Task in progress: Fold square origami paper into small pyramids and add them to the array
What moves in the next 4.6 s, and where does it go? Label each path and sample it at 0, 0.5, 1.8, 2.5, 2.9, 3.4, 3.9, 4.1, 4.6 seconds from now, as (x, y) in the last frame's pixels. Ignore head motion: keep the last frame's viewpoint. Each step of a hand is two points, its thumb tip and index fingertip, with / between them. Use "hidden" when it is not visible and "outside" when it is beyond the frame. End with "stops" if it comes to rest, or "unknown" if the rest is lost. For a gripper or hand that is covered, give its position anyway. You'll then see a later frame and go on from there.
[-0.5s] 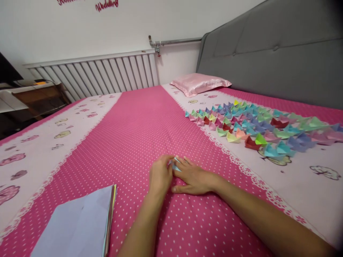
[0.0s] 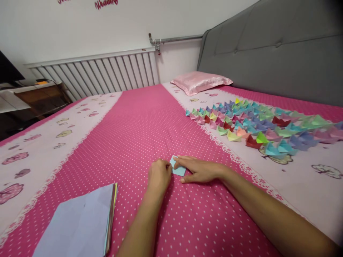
left hand: (169, 166)/(172, 169) (170, 168)/(173, 167) (173, 172)/(173, 168) (168, 167)/(171, 171) (169, 165)/(168, 162) (171, 166)/(167, 162) (166, 169)/(167, 164) (163, 171)/(168, 167) (169, 167)/(177, 160)
right hand: (181, 182)/(174, 170) (179, 186)/(174, 163) (188, 165)/(182, 162) (186, 166)/(181, 162) (182, 162)/(179, 151) (185, 162)/(180, 153) (192, 162)/(182, 157) (190, 162)/(181, 153) (183, 160)/(177, 152)

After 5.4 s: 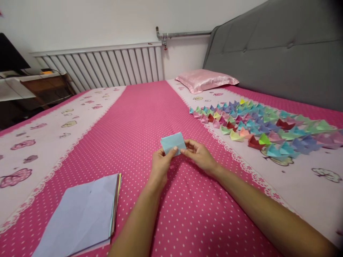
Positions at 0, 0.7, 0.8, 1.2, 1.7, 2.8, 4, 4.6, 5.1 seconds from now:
light blue origami paper: (173, 143) (182, 160) (180, 158) (175, 159) (175, 159) (176, 160) (175, 159) (173, 152) (182, 161)
left hand: (179, 147)/(178, 146) (177, 156)/(176, 151) (173, 156)/(173, 150) (164, 160)/(172, 157) (167, 164)/(172, 162) (171, 159)/(171, 158) (165, 157)/(169, 152) (175, 150)/(170, 145) (177, 149)/(177, 160)
right hand: (180, 150)/(178, 145) (183, 153)/(180, 143) (184, 153)/(179, 145) (188, 160)/(177, 156) (183, 161)/(178, 157) (180, 160)/(174, 162) (182, 156)/(181, 149) (180, 152)/(180, 146) (182, 148)/(184, 153)

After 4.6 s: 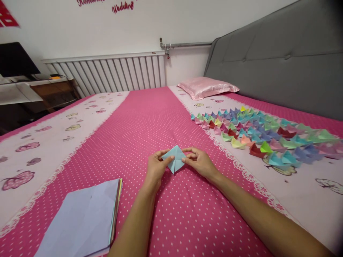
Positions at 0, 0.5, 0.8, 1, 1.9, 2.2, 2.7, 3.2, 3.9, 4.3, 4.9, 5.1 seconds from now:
light blue origami paper: (175, 158) (184, 168) (183, 165) (181, 159) (181, 149) (179, 151) (179, 151) (178, 153) (177, 154) (175, 156) stops
left hand: (177, 156)/(172, 151) (179, 155)/(179, 166) (178, 152)/(181, 158) (187, 160)/(185, 158) (185, 157)/(182, 154) (179, 157)/(178, 159) (180, 156)/(179, 157) (182, 157)/(181, 156) (183, 157)/(179, 156) (182, 156)/(180, 156) (180, 155)/(178, 160) (181, 156)/(177, 161)
right hand: (182, 159)/(182, 152) (184, 154)/(185, 159) (186, 152)/(186, 157) (188, 149)/(186, 153) (184, 154)/(183, 152) (185, 154)/(183, 150) (187, 152)/(193, 146) (182, 158)/(180, 149) (183, 156)/(181, 155) (183, 155)/(181, 157) (185, 154)/(183, 156) (185, 154)/(185, 159)

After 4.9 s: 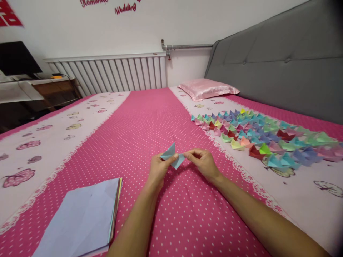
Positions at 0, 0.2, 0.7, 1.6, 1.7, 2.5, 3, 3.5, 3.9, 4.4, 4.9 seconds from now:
light blue origami paper: (174, 156) (173, 158) (181, 156) (184, 159) (185, 160) (187, 159) (187, 157) (185, 150) (179, 159) (179, 157) (182, 159)

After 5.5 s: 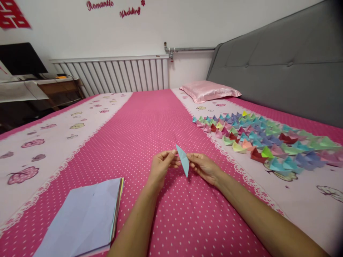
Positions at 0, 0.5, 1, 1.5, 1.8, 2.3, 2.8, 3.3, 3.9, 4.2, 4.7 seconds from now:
light blue origami paper: (183, 160) (182, 164) (182, 164) (182, 165) (181, 165) (181, 165) (180, 164) (180, 166) (180, 164) (179, 165) (179, 162)
left hand: (177, 151)/(180, 154) (176, 151)/(177, 154) (175, 151)/(176, 152) (175, 151)/(175, 153) (175, 152)/(175, 153) (175, 153)/(175, 153) (177, 154)/(175, 152) (175, 156)/(173, 154) (180, 160)/(176, 155) (190, 163)/(193, 164) (179, 165)/(185, 157)
right hand: (186, 155)/(184, 158) (184, 157)/(185, 163) (184, 157)/(185, 163) (184, 158)/(185, 164) (184, 158)/(185, 164) (184, 159)/(185, 165) (184, 158)/(186, 163) (183, 160)/(185, 165) (184, 158)/(185, 163) (184, 158)/(184, 163) (180, 166)/(180, 152)

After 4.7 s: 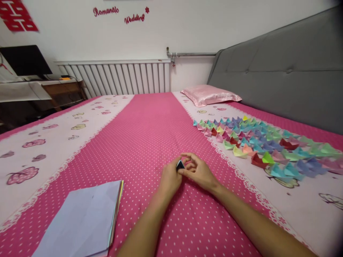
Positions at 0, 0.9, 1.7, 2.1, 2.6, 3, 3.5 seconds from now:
light blue origami paper: (180, 166) (180, 161) (188, 166) (188, 166) (183, 166) (180, 163) (179, 162)
left hand: (180, 169)/(186, 161) (188, 164)/(179, 148) (194, 173)/(192, 173) (194, 173)/(192, 173) (185, 160)/(187, 166) (179, 158)/(182, 161) (176, 159)/(181, 159)
right hand: (181, 170)/(181, 156) (187, 163)/(178, 154) (188, 157)/(188, 160) (189, 157)/(188, 160) (187, 160)/(183, 153) (185, 169)/(178, 163) (183, 174)/(178, 161)

